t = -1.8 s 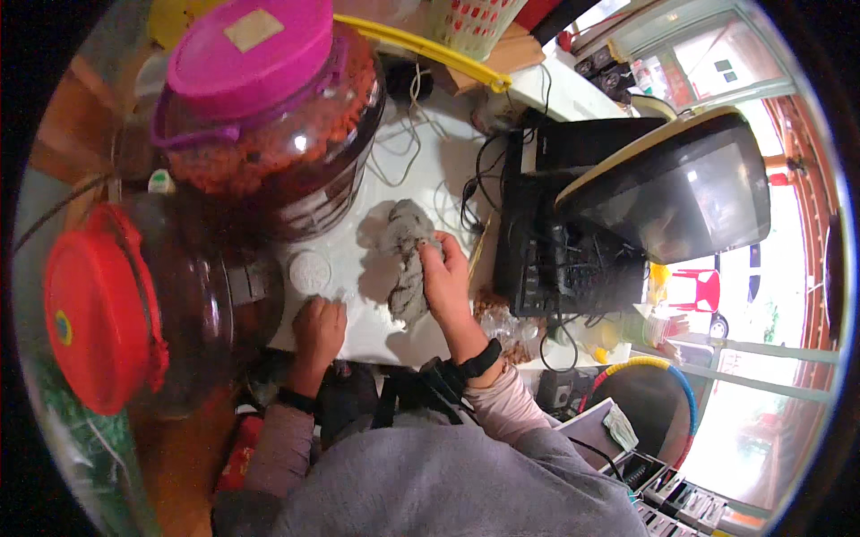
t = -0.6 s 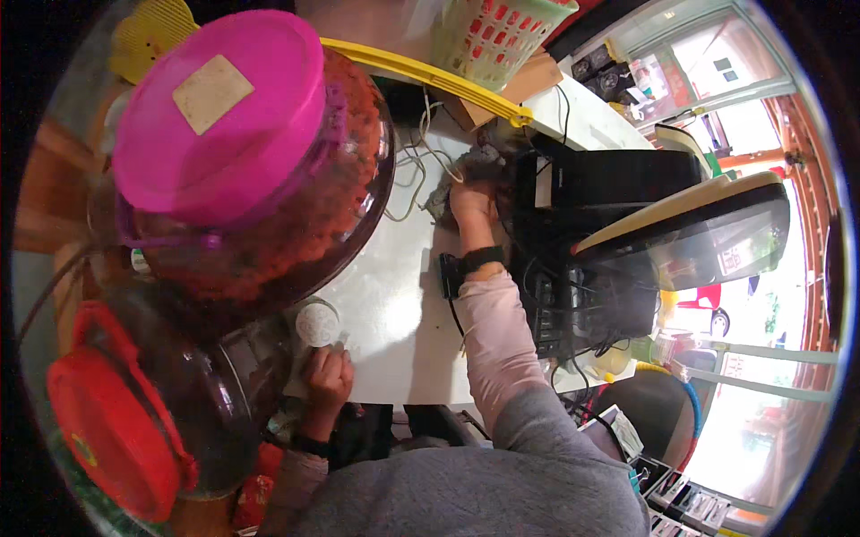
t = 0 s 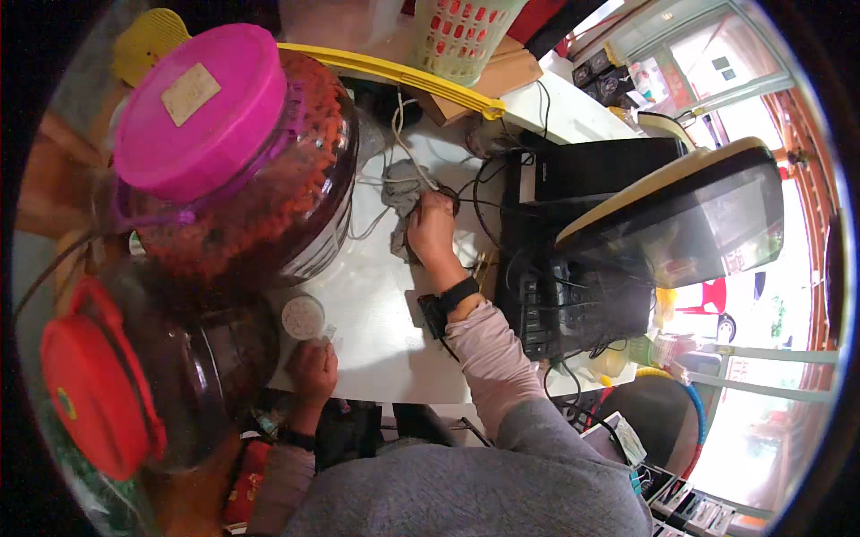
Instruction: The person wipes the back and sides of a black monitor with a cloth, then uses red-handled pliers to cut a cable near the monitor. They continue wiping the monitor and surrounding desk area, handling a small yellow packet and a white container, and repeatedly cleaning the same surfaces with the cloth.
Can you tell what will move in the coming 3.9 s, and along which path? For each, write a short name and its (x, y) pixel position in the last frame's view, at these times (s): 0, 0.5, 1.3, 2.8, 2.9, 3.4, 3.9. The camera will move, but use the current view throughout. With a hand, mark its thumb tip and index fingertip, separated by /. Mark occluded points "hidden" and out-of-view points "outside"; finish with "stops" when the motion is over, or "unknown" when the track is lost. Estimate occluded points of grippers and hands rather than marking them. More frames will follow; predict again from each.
gray cleaning cloth: (403, 195) (451, 196) (433, 164) (454, 154) (448, 150) (431, 196) (409, 256)
left hand: (330, 345)/(325, 351) (328, 346)/(320, 356) (327, 348)/(319, 361) (319, 360)/(316, 366) (320, 361)/(317, 364) (324, 356)/(319, 352) (326, 350)/(319, 361)
right hand: (419, 207)/(424, 191) (438, 215)/(442, 216) (435, 163)/(440, 162) (387, 130)/(396, 124) (389, 122)/(398, 116) (411, 116)/(416, 115) (411, 196)/(422, 202)

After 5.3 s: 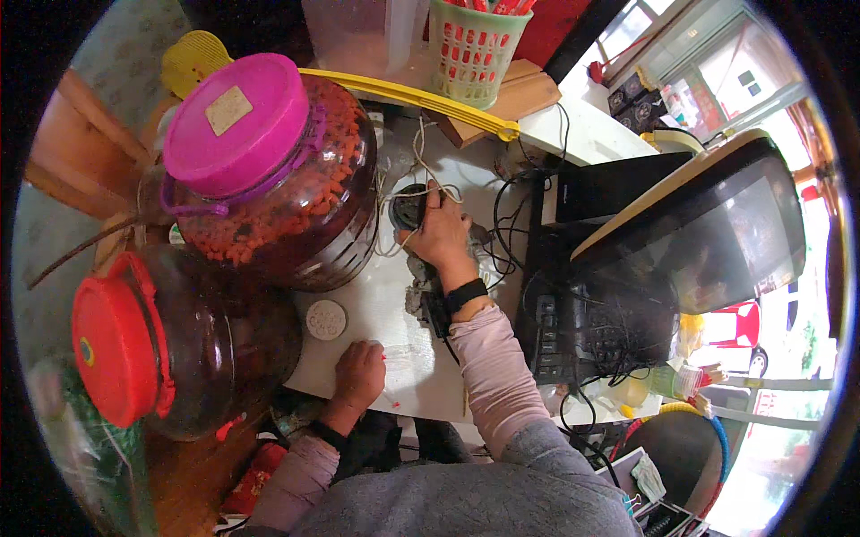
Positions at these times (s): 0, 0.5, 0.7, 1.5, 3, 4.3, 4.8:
gray cleaning cloth: (422, 285) (422, 285) (422, 285) (437, 229) hidden hidden hidden
small round black container: (413, 208) (488, 192) (499, 189) (504, 197) stops
left hand: (375, 359)/(377, 351) (378, 361)/(380, 352) (379, 363)/(381, 353) (379, 364)/(381, 353) (375, 376)/(377, 360) (373, 367)/(376, 358) (373, 364)/(376, 356)
right hand: (405, 234)/(439, 181) (461, 195)/(517, 188) (464, 188)/(512, 185) (459, 237)/(465, 221) (412, 101)/(416, 101) (424, 130)/(429, 127) (408, 125)/(414, 120)

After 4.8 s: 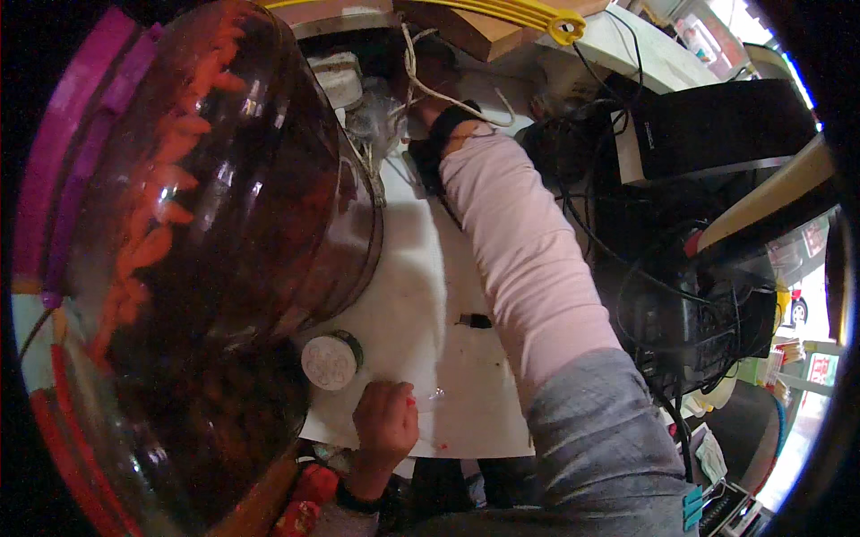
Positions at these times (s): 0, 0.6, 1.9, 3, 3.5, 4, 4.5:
gray cleaning cloth: hidden hidden hidden hidden (447, 116) (451, 119) (445, 167)
left hand: (406, 399)/(409, 390) (407, 402)/(409, 391) (411, 399)/(410, 389) (412, 393)/(411, 385) (414, 389)/(411, 383) (413, 388)/(413, 378) (411, 382)/(410, 375)
right hand: (403, 75)/(410, 69) (410, 83)/(418, 75) (419, 96)/(426, 90) (418, 117)/(424, 115) (440, 134)/(452, 117) (436, 154)/(443, 131) (436, 222)/(431, 206)

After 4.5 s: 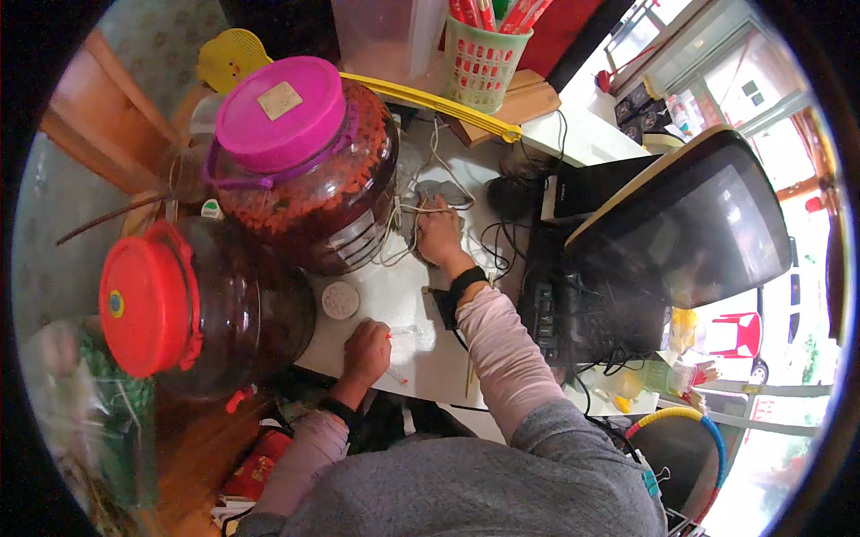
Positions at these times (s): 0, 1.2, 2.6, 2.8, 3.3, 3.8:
gray cleaning cloth: (435, 196) (434, 252) (443, 307) (490, 348) (454, 369) (446, 288)
black USB cable: (439, 294) (439, 294) hidden (447, 312) (481, 287) (488, 264)
left hand: (385, 338)/(386, 332) (364, 354)/(366, 350) (407, 339)/(411, 327) (434, 316)/(434, 307) (460, 296)/(455, 293) (469, 264)/(467, 259)
right hand: (422, 232)/(420, 221) (446, 259)/(448, 240) (471, 315)/(465, 285) (511, 357)/(505, 325) (475, 383)/(476, 357) (446, 301)/(450, 280)

